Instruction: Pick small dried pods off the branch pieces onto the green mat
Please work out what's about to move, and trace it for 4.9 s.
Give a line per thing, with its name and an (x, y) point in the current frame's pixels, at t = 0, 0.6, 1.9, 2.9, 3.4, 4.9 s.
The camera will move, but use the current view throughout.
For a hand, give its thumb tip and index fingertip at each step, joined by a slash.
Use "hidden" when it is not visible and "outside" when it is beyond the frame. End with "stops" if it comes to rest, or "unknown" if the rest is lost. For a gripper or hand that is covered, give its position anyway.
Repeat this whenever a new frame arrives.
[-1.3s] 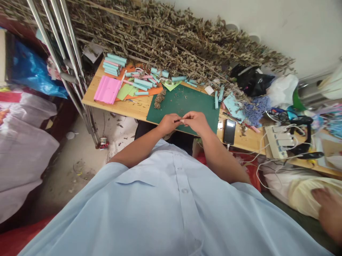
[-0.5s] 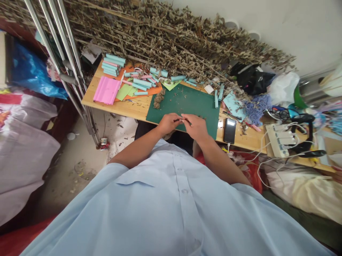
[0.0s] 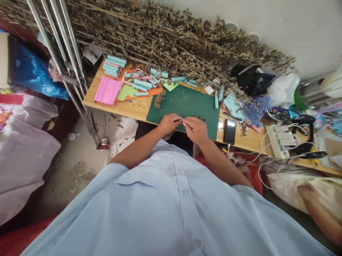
left hand: (181, 121)/(183, 123) (182, 122)/(183, 123) (183, 122)/(183, 120) (180, 117)/(180, 115) (180, 118)/(180, 117) (181, 120)/(181, 121)
right hand: (186, 123)/(181, 120) (181, 122)/(180, 122) (200, 122)/(199, 121) (182, 124)/(182, 122) (180, 124)/(179, 123) (182, 119)/(182, 119)

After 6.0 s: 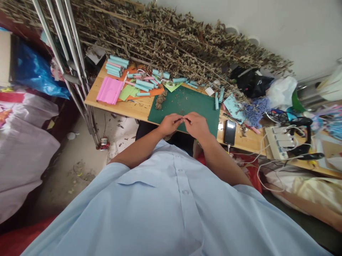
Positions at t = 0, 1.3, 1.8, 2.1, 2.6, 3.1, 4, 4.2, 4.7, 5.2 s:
right hand: (185, 120)/(182, 120) (185, 121)/(183, 122) (185, 121)/(183, 113) (184, 121)/(182, 114) (185, 122)/(180, 122) stops

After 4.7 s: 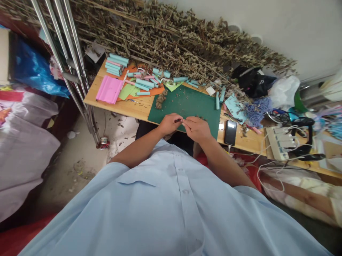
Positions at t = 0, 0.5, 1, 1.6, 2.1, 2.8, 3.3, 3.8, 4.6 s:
right hand: (184, 123)/(180, 123) (184, 122)/(181, 121) (184, 123)/(180, 122) (185, 123)/(181, 121) (184, 121)/(181, 124) (196, 126)/(193, 125) (205, 126)/(206, 125) (205, 123)/(202, 123) (188, 121)/(187, 119)

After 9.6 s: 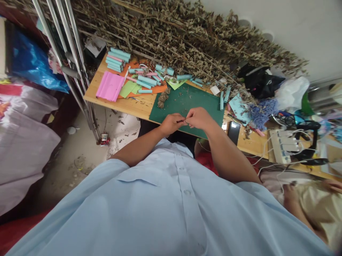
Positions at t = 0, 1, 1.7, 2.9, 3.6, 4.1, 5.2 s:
right hand: (186, 122)/(187, 122) (188, 121)/(185, 117) (184, 123)/(187, 114) (187, 122)/(184, 125) (187, 124)/(183, 118) (187, 124)/(183, 119) (188, 119)/(188, 119)

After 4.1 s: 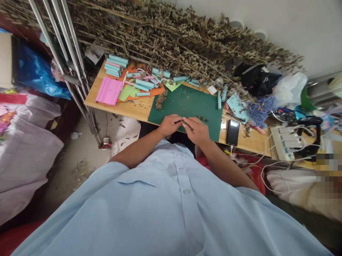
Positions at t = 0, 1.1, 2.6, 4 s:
right hand: (185, 124)/(182, 119) (186, 119)/(186, 119) (182, 123)/(181, 123) (207, 119)/(207, 117)

